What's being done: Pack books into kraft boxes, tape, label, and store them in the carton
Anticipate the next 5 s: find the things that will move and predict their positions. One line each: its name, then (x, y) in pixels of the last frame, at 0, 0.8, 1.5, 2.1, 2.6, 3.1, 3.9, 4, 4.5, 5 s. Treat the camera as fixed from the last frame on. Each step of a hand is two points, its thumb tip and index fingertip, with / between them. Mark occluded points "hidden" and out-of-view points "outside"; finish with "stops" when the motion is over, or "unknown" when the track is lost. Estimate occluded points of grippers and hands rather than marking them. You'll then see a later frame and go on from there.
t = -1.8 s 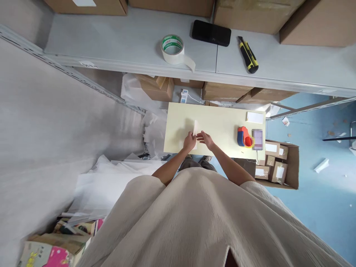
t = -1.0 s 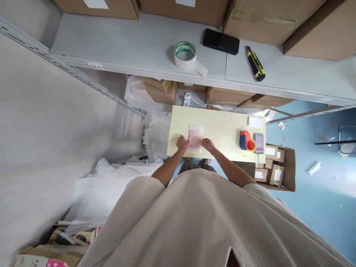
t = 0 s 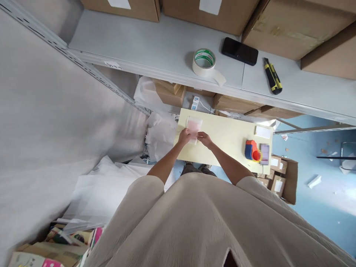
left hand: (189, 135)/(191, 131) (184, 137)/(186, 132) (193, 167)/(193, 161) (184, 201)/(182, 194) (160, 250)/(156, 244) outside outside outside outside outside
right hand: (197, 138)/(197, 134) (195, 139)/(196, 136) (209, 161)/(207, 158) (198, 184)/(196, 182) (164, 237)/(162, 234) outside outside outside outside outside

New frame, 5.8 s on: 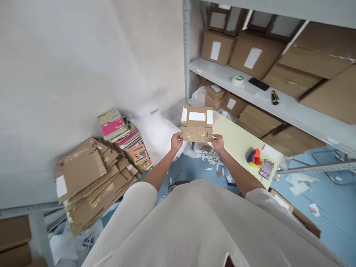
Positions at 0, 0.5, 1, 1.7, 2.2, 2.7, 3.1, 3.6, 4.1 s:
small kraft box with white labels: (197, 123) (226, 132) (229, 132) (228, 132) (228, 134) (227, 135) (228, 131) (232, 127) (236, 124)
left hand: (181, 139)/(183, 135) (206, 137)/(208, 136) (211, 131)/(214, 129) (211, 134)/(212, 132) (213, 142)/(214, 141) (216, 139)/(214, 138) (214, 129)/(214, 129) (215, 122)/(216, 122) (224, 118)/(226, 117)
right hand: (211, 139)/(212, 136) (232, 150)/(233, 148) (230, 150)/(231, 150) (236, 139)/(235, 138) (238, 134)/(238, 132) (240, 136)/(240, 133) (240, 137)/(242, 135) (243, 134)/(246, 135) (247, 137)/(248, 137)

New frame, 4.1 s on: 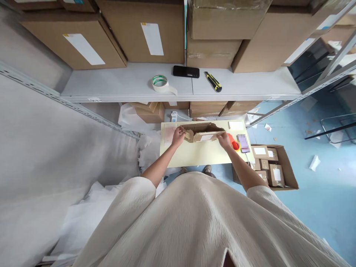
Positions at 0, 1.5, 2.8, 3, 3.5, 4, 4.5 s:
small kraft box with white labels: (201, 133) (203, 133) (205, 141) (203, 141) stops
left hand: (184, 132)/(184, 128) (190, 135)/(188, 123) (195, 139)/(197, 132) (194, 140)/(193, 133) (201, 144)/(205, 139) stops
right hand: (218, 135)/(218, 133) (216, 136)/(217, 122) (218, 138)/(216, 132) (216, 140)/(213, 133) (214, 140)/(212, 134) (227, 143)/(229, 142) (232, 143)/(232, 144)

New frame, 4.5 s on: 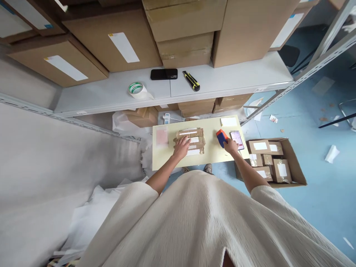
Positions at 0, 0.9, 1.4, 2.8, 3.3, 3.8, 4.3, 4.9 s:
blue and orange tape dispenser: (223, 138) (194, 131) (202, 132) (198, 134) (194, 131) (197, 133) (193, 133) (192, 134)
left hand: (187, 146)/(191, 140) (187, 145)/(192, 140) (186, 139)/(189, 135) (190, 134)/(188, 133) (184, 132)/(182, 132) (173, 140)/(171, 139) (171, 140)/(170, 140) (173, 140)/(174, 139)
right hand: (223, 142)/(224, 142) (196, 137)/(201, 129) (205, 140)/(208, 133) (205, 140)/(205, 133) (200, 140)/(201, 131) (205, 140)/(206, 132) (201, 138)/(203, 131) (200, 138)/(202, 131)

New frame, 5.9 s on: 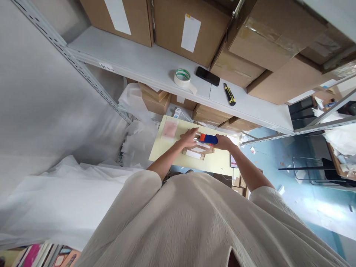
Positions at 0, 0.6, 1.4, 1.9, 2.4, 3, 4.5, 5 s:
small kraft box with white labels: (196, 146) (198, 146) (199, 146) (200, 146) (201, 146) (200, 146) (200, 146) (208, 130)
blue and orange tape dispenser: (209, 139) (210, 140) (225, 147) (228, 147) (217, 147) (214, 145) (223, 153) (223, 153)
right hand: (212, 146)/(215, 140) (216, 148)/(217, 142) (234, 155)/(233, 149) (238, 154)/(236, 149) (227, 154)/(224, 147) (223, 151)/(220, 144) (217, 144)/(215, 141) (218, 138)/(224, 131)

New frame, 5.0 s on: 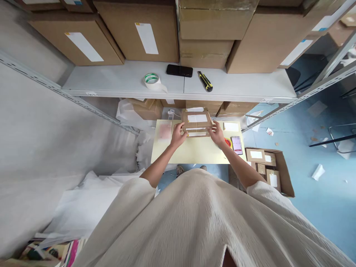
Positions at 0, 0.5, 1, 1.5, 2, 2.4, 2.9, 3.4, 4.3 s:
small kraft box with white labels: (197, 122) (196, 135) (195, 131) (195, 134) stops
left hand: (186, 132)/(184, 121) (186, 143)/(180, 133) (185, 132)/(178, 126) unknown
right hand: (206, 129)/(213, 119) (206, 140)/(210, 137) (209, 129)/(211, 126) (212, 133)/(210, 134) (198, 137)/(194, 136) (202, 149)/(201, 131) stops

